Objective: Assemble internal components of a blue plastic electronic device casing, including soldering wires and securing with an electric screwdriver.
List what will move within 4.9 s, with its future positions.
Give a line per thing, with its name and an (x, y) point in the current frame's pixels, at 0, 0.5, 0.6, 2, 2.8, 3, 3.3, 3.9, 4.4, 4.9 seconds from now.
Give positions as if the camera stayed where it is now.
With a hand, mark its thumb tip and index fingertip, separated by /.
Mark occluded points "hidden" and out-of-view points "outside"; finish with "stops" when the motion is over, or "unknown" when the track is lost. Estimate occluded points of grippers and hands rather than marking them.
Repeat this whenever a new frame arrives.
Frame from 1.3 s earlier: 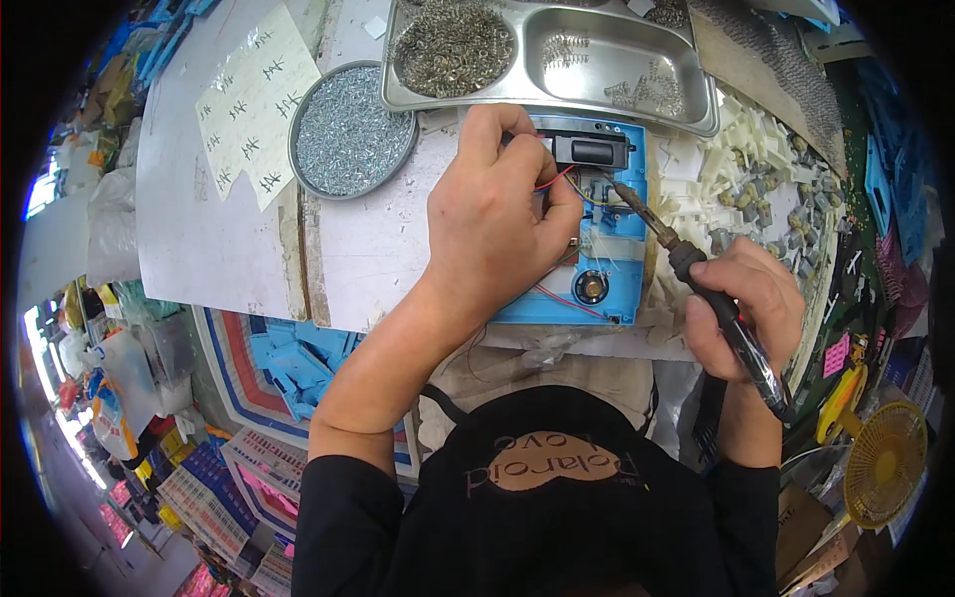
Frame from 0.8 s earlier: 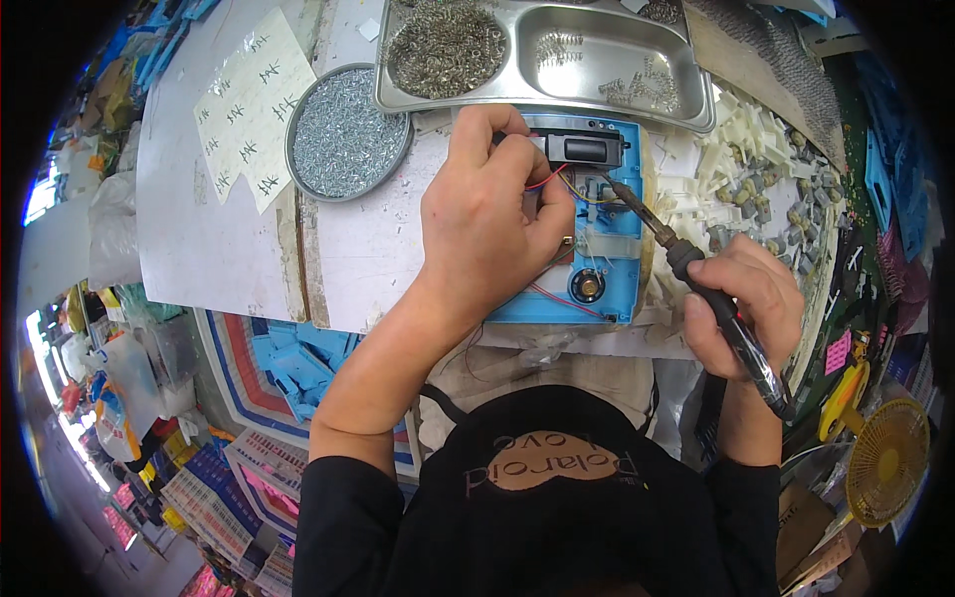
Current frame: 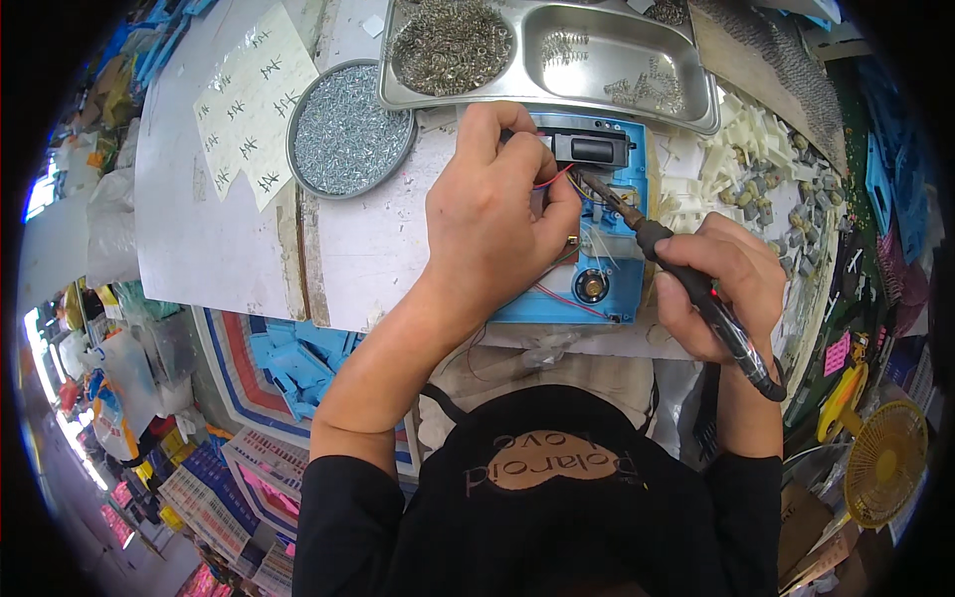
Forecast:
black soldering iron: (680, 266) (684, 272) (687, 275) (662, 196) (738, 341) (711, 332) (704, 329) (724, 338) (721, 337) (709, 330)
left hand: (557, 182)/(542, 174) (559, 182)/(544, 174) (558, 180)/(542, 175) (594, 234)/(589, 224) (571, 263)/(580, 254) (567, 264)/(580, 254) (568, 264)/(579, 254) (569, 263)/(580, 253) (571, 269)/(581, 262) (572, 270)/(582, 263)
right hand: (661, 269)/(665, 243) (665, 274)/(669, 248) (666, 278)/(673, 250) (626, 238)/(649, 174) (730, 358)/(737, 327) (698, 343)/(704, 317) (691, 340)/(697, 314) (712, 348)/(718, 322) (709, 350)/(715, 320) (694, 337)/(699, 313)

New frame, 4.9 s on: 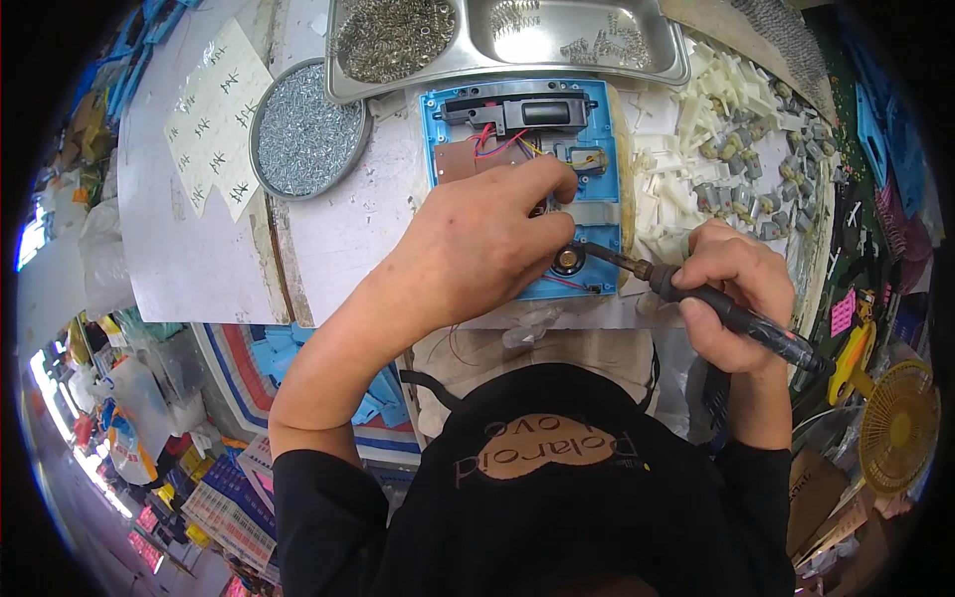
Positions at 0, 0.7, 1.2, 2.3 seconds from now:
black soldering iron: (698, 296) (848, 312) (897, 308) hidden
left hand: (545, 243)/(553, 234) (532, 245)/(537, 229) (512, 237)/(530, 220) (553, 204)/(572, 174)
right hand: (682, 304)/(685, 277) (860, 322)/(858, 296) (903, 285)/(901, 284) (596, 157)/(628, 160)

